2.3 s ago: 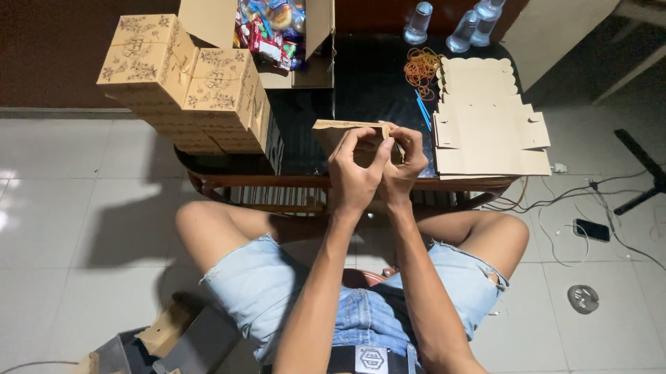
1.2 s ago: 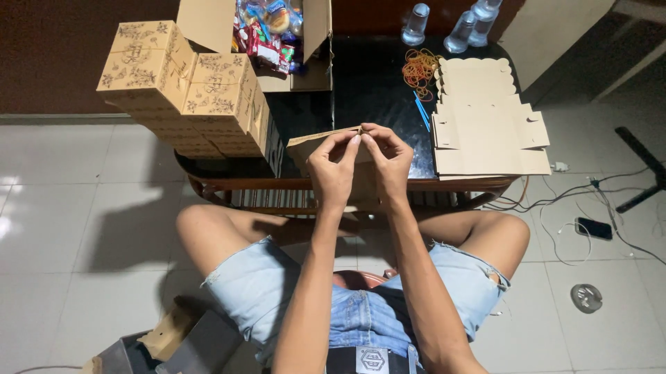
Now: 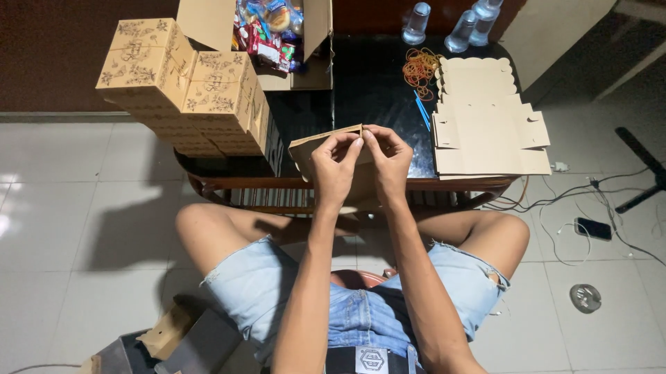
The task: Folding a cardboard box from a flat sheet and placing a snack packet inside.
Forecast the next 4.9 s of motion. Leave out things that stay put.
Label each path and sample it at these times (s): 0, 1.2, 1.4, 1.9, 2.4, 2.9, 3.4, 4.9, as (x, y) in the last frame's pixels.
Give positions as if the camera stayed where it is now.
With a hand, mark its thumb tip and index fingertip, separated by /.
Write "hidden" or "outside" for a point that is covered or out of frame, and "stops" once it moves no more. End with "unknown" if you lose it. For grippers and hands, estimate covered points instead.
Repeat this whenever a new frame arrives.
small scalloped cardboard box: (335, 166) (331, 167) (332, 168) (333, 168) (333, 170) (328, 171) (358, 151) (355, 159)
left hand: (362, 140)/(362, 136) (351, 137)/(353, 135) (353, 138)/(354, 136) (352, 141)/(353, 140) (350, 139)/(355, 141) (355, 143)/(356, 143) (359, 150)/(364, 136) (342, 146)/(345, 146)
right hand: (364, 131)/(364, 132) (359, 137)/(356, 133) (360, 137)/(359, 133) (355, 139)/(355, 136) (353, 141)/(356, 134) (359, 140)/(360, 134) (396, 126)/(396, 116) (351, 153)/(347, 144)

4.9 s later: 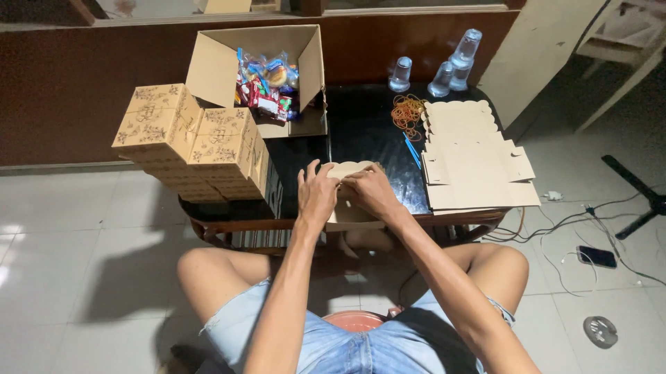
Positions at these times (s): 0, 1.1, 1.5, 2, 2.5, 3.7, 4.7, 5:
small scalloped cardboard box: (350, 197) (347, 190) (347, 188) (346, 176) (352, 171) (352, 179) stops
sealed plastic water cup: (466, 48) (466, 48) (466, 48) (466, 48) (465, 41) (383, 145) (364, 187) (364, 188)
left hand: (337, 187)/(339, 186) (326, 179)/(322, 168) (321, 178)/(303, 158) (322, 169)/(312, 159) (329, 174)/(321, 158) (328, 177)/(318, 166) stops
right hand: (346, 193)/(342, 184) (365, 173)/(365, 157) (406, 149)/(402, 142) (434, 102)/(445, 89) (444, 52)/(455, 38) (373, 167)/(378, 135) (355, 205)/(358, 188) (374, 212)/(364, 187)

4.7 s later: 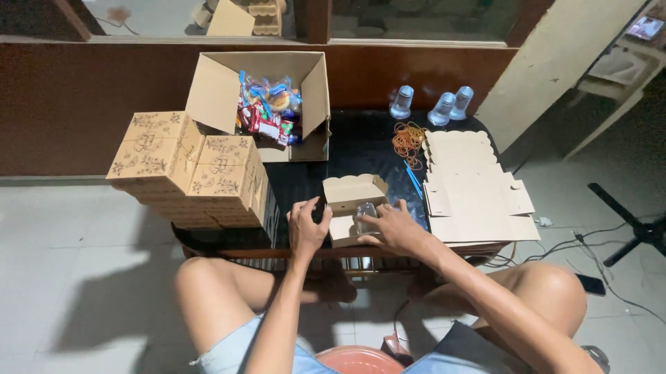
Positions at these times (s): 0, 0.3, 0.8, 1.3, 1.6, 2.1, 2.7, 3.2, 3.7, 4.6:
round bun in clear and blue wrapper: (278, 99) (278, 99) (278, 99) (278, 99) (285, 91) (271, 69) (349, 200) (362, 218) (357, 221) (353, 217)
left hand: (329, 209)/(320, 200) (330, 206)/(322, 202) (313, 195)/(315, 192) (292, 112)/(290, 85) (289, 111)/(296, 94) (278, 86)/(275, 69) (350, 216)/(350, 195) (354, 216)/(359, 211) (359, 238)/(357, 221) (356, 250)/(353, 220)
right hand: (358, 241)/(361, 222) (378, 249)/(368, 223) (393, 223)/(388, 197) (370, 205)/(367, 180) (369, 210)/(364, 184) (368, 214)/(364, 196) (356, 243)/(356, 224) (372, 239)/(371, 225) (373, 241)/(371, 222) (355, 248)/(364, 228)

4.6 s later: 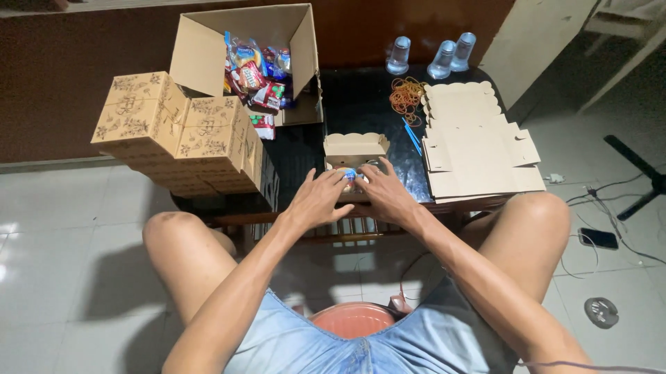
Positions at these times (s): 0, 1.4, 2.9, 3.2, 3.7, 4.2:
red Pilus snack packet: (262, 126) (270, 114) (351, 172) (355, 176) (349, 179) (345, 179)
left hand: (353, 208)/(349, 180) (280, 134)/(288, 115) (349, 182)/(347, 160) (348, 186)/(340, 159) (339, 185)/(333, 164) (341, 188)/(339, 186)
right hand: (353, 208)/(361, 187) (366, 201)/(361, 163) (358, 170)/(359, 158) (354, 167)/(363, 146) (358, 171)/(355, 162) (356, 184)/(350, 178)

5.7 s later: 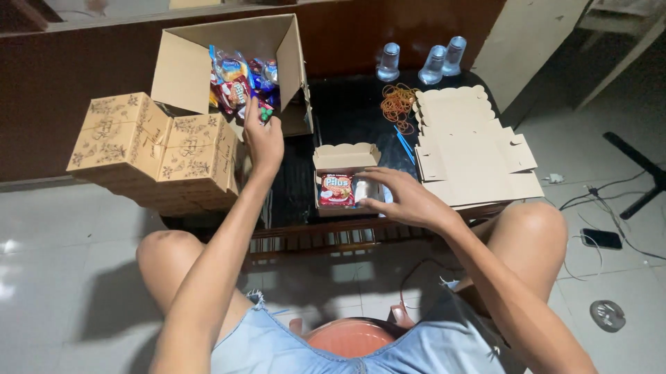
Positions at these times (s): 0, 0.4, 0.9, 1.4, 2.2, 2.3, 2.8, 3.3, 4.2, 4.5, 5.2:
blue cookie packet: (260, 102) (338, 175) (349, 178) (331, 190) (335, 184) stops
blue drinking straw: hidden hidden hidden hidden hidden hidden hidden (402, 144) (384, 161) (376, 138) (345, 199)
left hand: (274, 122)/(256, 98) (351, 230)/(349, 198) (328, 194)/(317, 164) (319, 192)/(313, 177) (333, 205)/(332, 183) (339, 210)/(333, 187) (340, 213)/(333, 184) (332, 217)/(328, 211) (329, 217)/(325, 213) (335, 205)/(322, 207) (331, 201)/(333, 195)
right hand: (357, 203)/(357, 175) (338, 182)/(333, 167) (354, 170)/(350, 173) (342, 188)/(343, 180) (354, 186)/(347, 181) (356, 189)/(346, 184) (367, 174)/(360, 166) (406, 166)/(412, 161) (391, 175)/(401, 170) (379, 158)/(385, 159) (362, 207)/(361, 199)

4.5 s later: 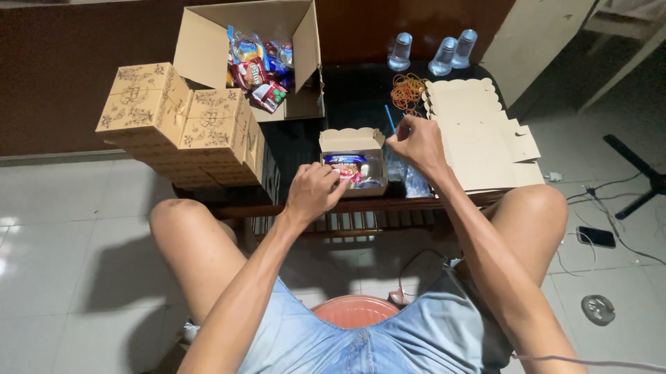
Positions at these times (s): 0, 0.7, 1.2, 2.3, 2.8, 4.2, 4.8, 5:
blue drinking straw: (390, 119) (358, 175) (350, 164) (364, 153) (375, 163) hidden hidden hidden
left hand: (347, 182)/(335, 184) (345, 177)/(346, 171) (333, 169)/(332, 167) (331, 173)/(332, 161) (333, 173)/(332, 160) (332, 174)/(322, 143) (335, 167)/(309, 150) (335, 167)/(308, 145)
right hand: (392, 139)/(397, 140) (374, 184)/(373, 177) (375, 170)/(371, 170) (383, 166)/(387, 166) (386, 176)/(393, 177) (378, 145)/(390, 134) (373, 132)/(387, 135) (381, 122)/(386, 128)

